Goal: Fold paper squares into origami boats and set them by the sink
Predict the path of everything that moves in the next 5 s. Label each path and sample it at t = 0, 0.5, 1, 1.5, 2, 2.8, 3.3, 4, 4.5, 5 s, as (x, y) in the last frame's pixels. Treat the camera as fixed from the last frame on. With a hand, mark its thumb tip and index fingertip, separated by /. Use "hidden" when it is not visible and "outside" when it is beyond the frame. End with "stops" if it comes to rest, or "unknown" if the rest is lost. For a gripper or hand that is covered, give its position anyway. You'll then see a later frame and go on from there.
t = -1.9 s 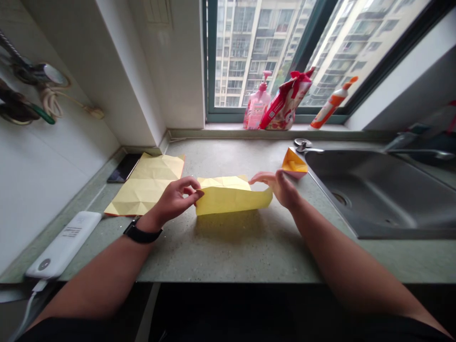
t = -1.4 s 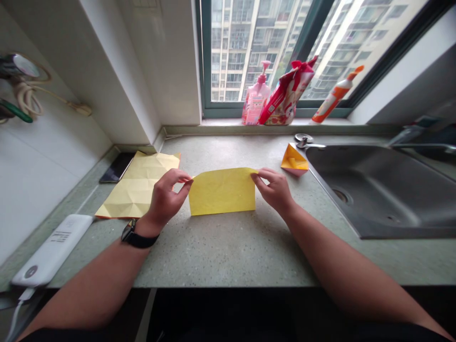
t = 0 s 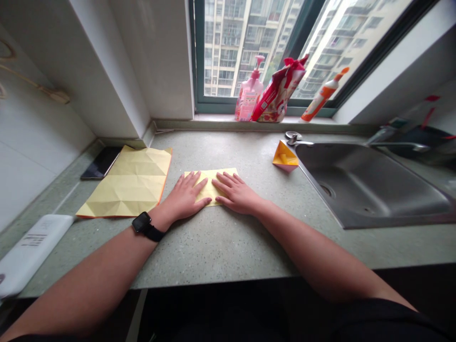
yellow origami paper sheet: (212, 187) (212, 185) (213, 186) (218, 185) (215, 186) (212, 186) (213, 185) (214, 180) (224, 182) (216, 188)
left hand: (209, 199)/(208, 180) (212, 200)/(212, 181) (212, 201)/(212, 182) (211, 202)/(211, 182) (214, 202)/(212, 182) (184, 200)/(184, 173) (211, 205)/(214, 195) (207, 194)/(209, 197) (198, 183)/(191, 167) (198, 185)/(199, 185)
right hand: (214, 200)/(209, 182) (213, 201)/(209, 181) (217, 204)/(213, 181) (244, 200)/(237, 173) (223, 205)/(214, 198) (226, 205)/(215, 196) (225, 203)/(217, 187) (230, 206)/(221, 181) (249, 171)/(240, 168) (231, 187)/(225, 181)

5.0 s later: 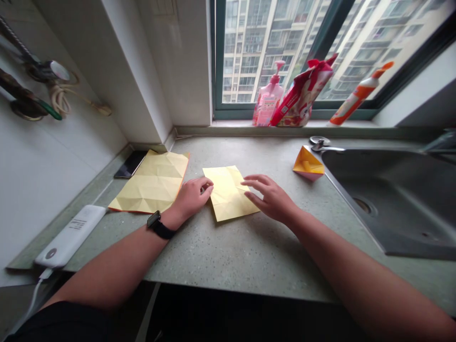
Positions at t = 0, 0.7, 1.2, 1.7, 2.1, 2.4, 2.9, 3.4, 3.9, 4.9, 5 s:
left hand: (212, 188)/(213, 189) (219, 217)/(230, 205) (227, 214)/(226, 212) (228, 210)/(226, 204) (224, 206)/(223, 208) (225, 205)/(227, 200) (208, 203)/(219, 205) (208, 203)/(218, 202) (211, 199)/(215, 200) (217, 196)/(219, 181) (220, 200)/(228, 190)
right hand: (245, 193)/(239, 186) (239, 207)/(233, 198) (238, 216)/(230, 199) (242, 203)/(235, 198) (238, 210)/(234, 199) (244, 202)/(234, 198) (246, 207)/(232, 200) (247, 206)/(233, 204) (249, 202)/(243, 206) (252, 194)/(246, 173) (252, 194)/(246, 174)

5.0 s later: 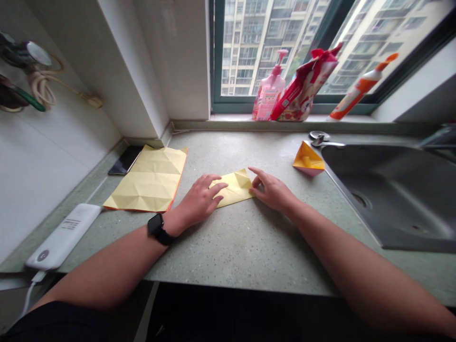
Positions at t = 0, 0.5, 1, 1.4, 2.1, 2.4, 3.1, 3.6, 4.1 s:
left hand: (220, 197)/(228, 186) (226, 202)/(229, 190) (221, 200)/(225, 186) (221, 201)/(227, 186) (221, 200)/(228, 187) (224, 205)/(236, 198) (218, 216)/(221, 212) (215, 216)/(221, 211) (214, 213)/(220, 212)
right hand: (252, 190)/(246, 170) (243, 199)/(235, 194) (233, 217)/(223, 203) (237, 205)/(231, 205) (253, 189)/(248, 188) (240, 201)/(233, 203) (231, 216)/(225, 205) (241, 204)/(236, 203) (259, 190)/(259, 197)

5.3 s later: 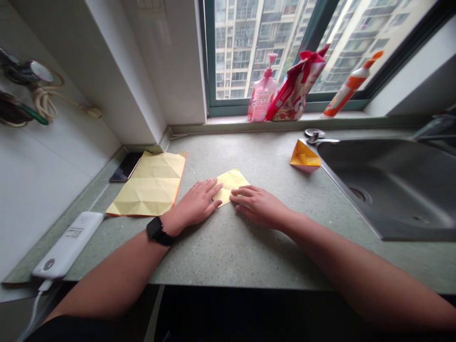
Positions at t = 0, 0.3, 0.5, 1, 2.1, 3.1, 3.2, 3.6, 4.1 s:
yellow origami paper sheet: (229, 186) (227, 187) (227, 187) (227, 187) (216, 173) (223, 187) stops
left hand: (220, 202)/(222, 186) (221, 203)/(225, 189) (221, 203)/(226, 190) (211, 189)/(206, 175) (204, 178)/(201, 183) (221, 211)/(224, 206) (222, 209)/(224, 206) (224, 213)/(231, 204) (226, 218)/(234, 210)
right hand: (236, 208)/(227, 202) (234, 198)/(226, 188) (238, 188)/(233, 177) (243, 199)/(236, 198) (246, 189)/(239, 167) (243, 202)/(238, 206) (246, 198)/(242, 202) (249, 189)/(242, 181) (244, 185)/(242, 186)

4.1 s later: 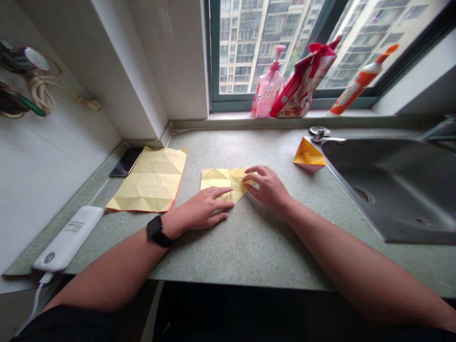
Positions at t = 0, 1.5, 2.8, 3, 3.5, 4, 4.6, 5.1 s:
left hand: (226, 216)/(235, 208) (228, 216)/(233, 211) (228, 220)/(233, 213) (227, 221)/(233, 213) (224, 214)/(235, 202) (201, 198)/(215, 196) (213, 191)/(217, 186) (220, 199)/(221, 200)
right hand: (246, 183)/(243, 184) (255, 188)/(250, 192) (244, 203)/(238, 204) (257, 185)/(253, 188) (241, 199)/(233, 196) (243, 198)/(235, 200) (241, 206)/(233, 206) (241, 205)/(232, 206)

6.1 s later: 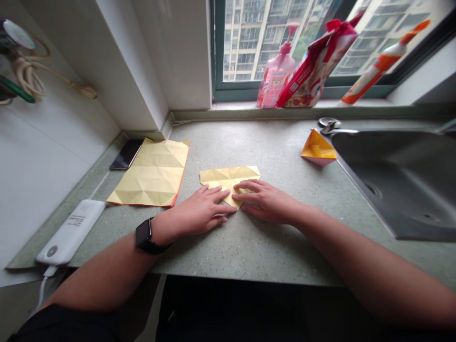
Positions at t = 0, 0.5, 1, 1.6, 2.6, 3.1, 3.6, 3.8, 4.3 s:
yellow origami paper sheet: (230, 183) (230, 184) (228, 184) (231, 182) (232, 181) (235, 176) (234, 179) (233, 191) (233, 200)
left hand: (225, 221)/(236, 213) (220, 212)/(220, 205) (204, 193)/(198, 188) (228, 220)/(235, 214) (219, 196)/(223, 188) (227, 209)/(232, 203) (221, 196)/(222, 187) (220, 193)/(222, 184) (221, 195)/(234, 193)
right hand: (243, 208)/(231, 203) (242, 207)/(231, 202) (242, 207)/(231, 201) (241, 208)/(230, 201) (242, 206)/(231, 197) (249, 190)/(243, 186) (244, 207)/(236, 202) (240, 219)/(226, 214) (253, 198)/(237, 194)

